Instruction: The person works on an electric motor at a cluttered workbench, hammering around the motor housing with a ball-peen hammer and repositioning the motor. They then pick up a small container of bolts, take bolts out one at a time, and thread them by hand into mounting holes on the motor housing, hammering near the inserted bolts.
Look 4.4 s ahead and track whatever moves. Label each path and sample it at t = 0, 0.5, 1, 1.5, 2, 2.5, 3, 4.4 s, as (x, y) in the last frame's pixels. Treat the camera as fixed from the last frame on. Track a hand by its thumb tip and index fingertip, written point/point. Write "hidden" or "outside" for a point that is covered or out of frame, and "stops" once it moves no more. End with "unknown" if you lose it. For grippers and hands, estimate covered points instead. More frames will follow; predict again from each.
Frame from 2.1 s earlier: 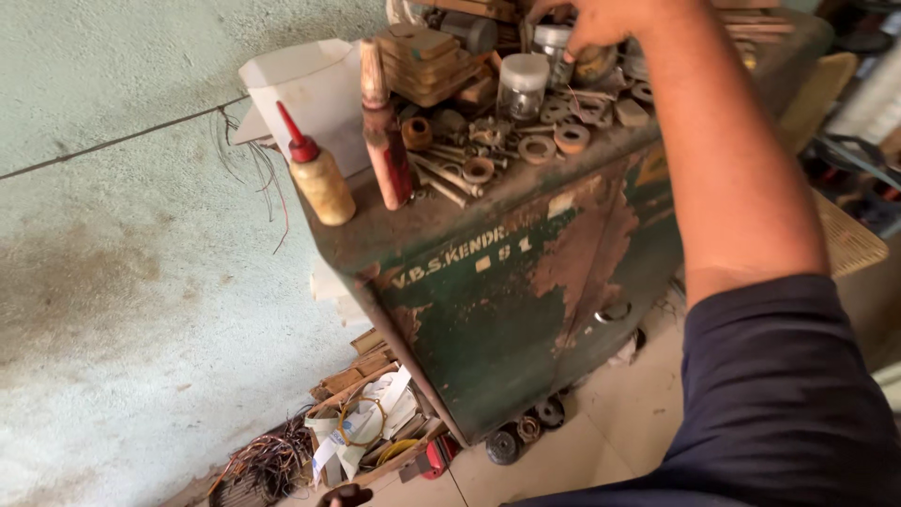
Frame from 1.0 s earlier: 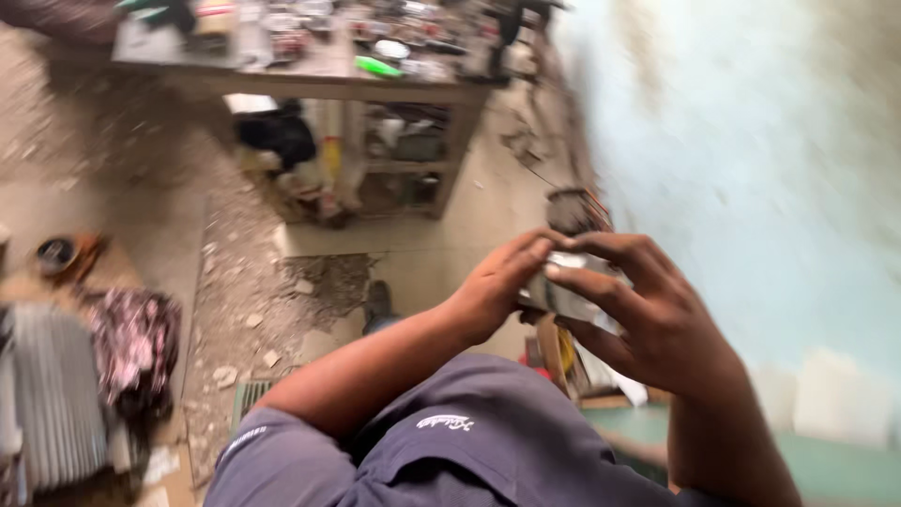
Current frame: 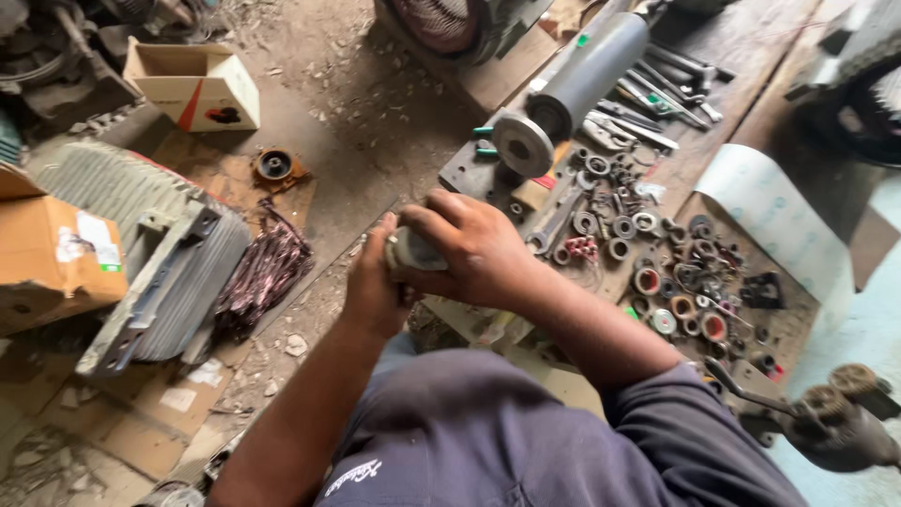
small clear plastic jar: (404, 253) (274, 122) outside outside outside outside outside outside
round translucent jar lid: (421, 248) (291, 117) outside outside outside outside outside outside
left hand: (379, 221)/(410, 227) (266, 102)/(294, 110) outside outside outside outside outside outside
right hand: (413, 286)/(406, 215) (271, 132)/(269, 65) outside outside outside outside outside outside

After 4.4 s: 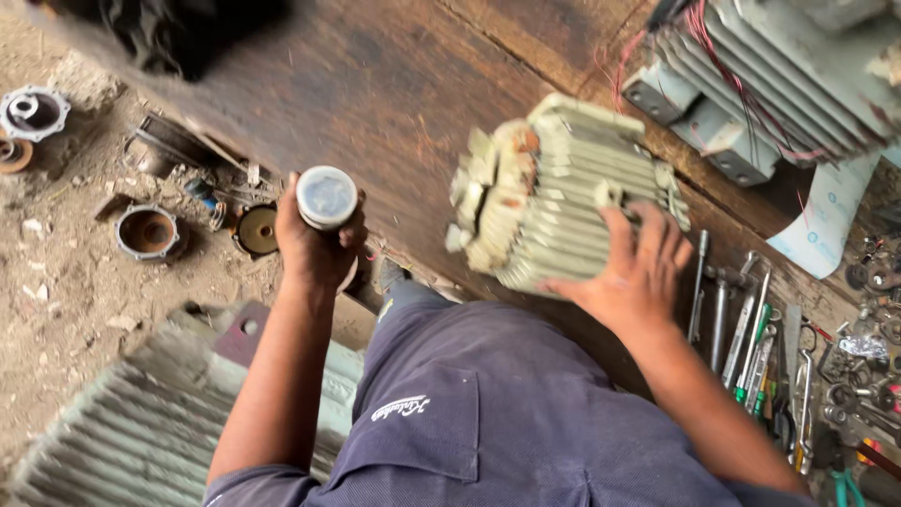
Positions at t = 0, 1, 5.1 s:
small clear plastic jar: (325, 213) (346, 125) (261, 83)
round translucent jar lid: (327, 194) (329, 86) hidden
pale green finned electric motor: (570, 200) (501, 191) (501, 191)
left hand: (289, 172)/(341, 182) (320, 89)/(349, 106) (264, 80)/(244, 56)
right hand: (546, 285)/(603, 211) (345, 123)/(293, 77) (327, 112)/(307, 90)

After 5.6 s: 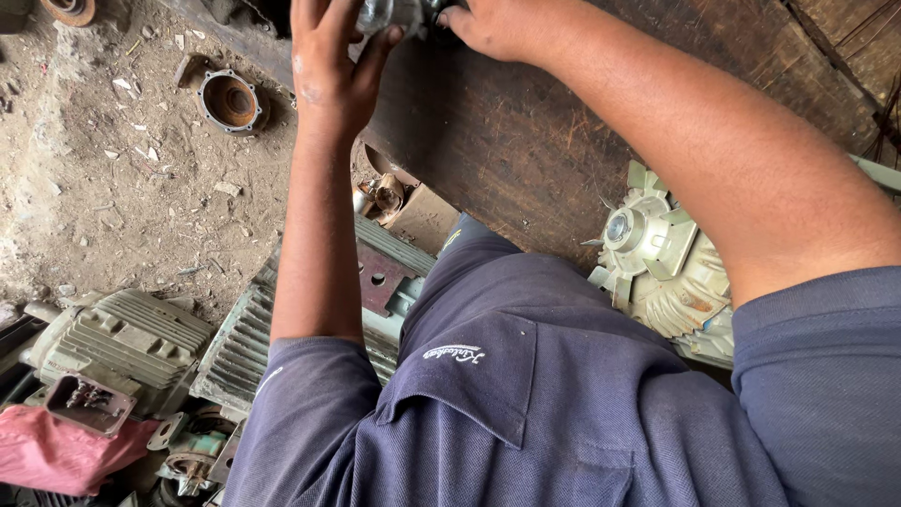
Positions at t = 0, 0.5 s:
small clear plastic jar: (389, 16) (361, 11)
left hand: (395, 30)/outside (361, 6)/outside

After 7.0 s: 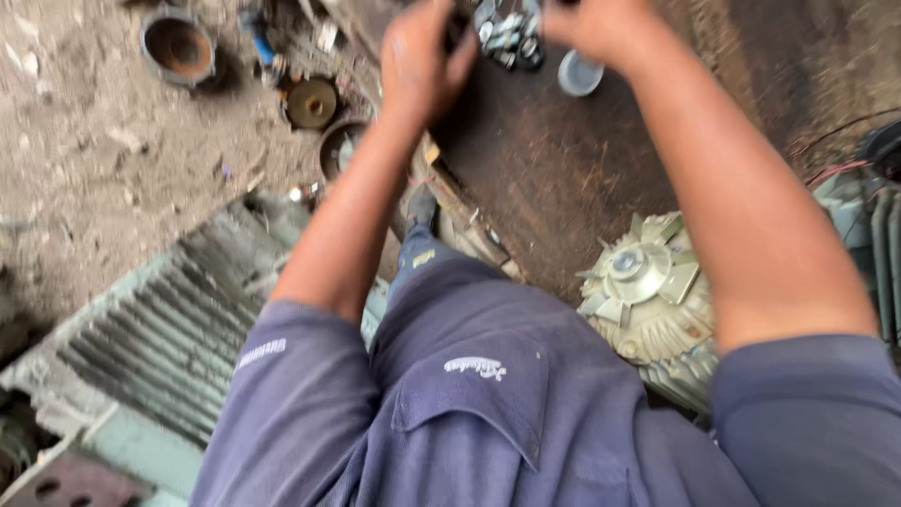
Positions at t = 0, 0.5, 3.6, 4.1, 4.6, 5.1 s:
short silver bolt: hidden hidden hidden (517, 73) (620, 75) (620, 104)
left hand: (480, 40)/(466, 26) (510, 145)/(509, 127) unknown

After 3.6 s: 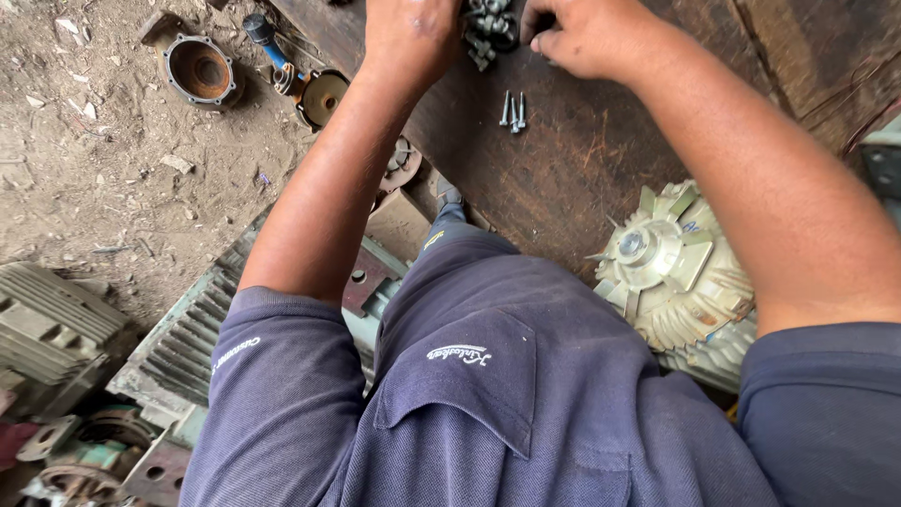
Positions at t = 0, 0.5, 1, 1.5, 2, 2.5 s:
short silver bolt: hidden (497, 53) (594, 46) (593, 83) (567, 114) (482, 67)
right hand: (533, 47)/(529, 37) (569, 68)/(556, 45) (609, 51)/(622, 28) (602, 87)/(618, 70) (565, 142)/(571, 100) (529, 84)/(541, 60)

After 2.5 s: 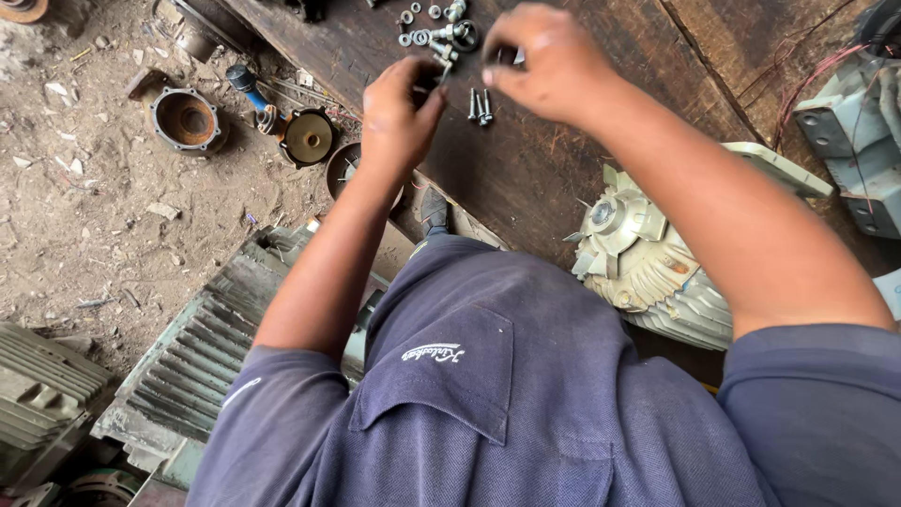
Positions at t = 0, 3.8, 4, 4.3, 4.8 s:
slim silver bolt: (472, 104) hidden (538, 87) (663, 198) (792, 276)
short silver bolt: (442, 68) hidden hidden (422, 67) (422, 67)
left hand: (448, 85)/(438, 64) (432, 56)/(434, 58) (512, 98)/(515, 85) (631, 188)/(643, 137) (519, 150)/(509, 124)

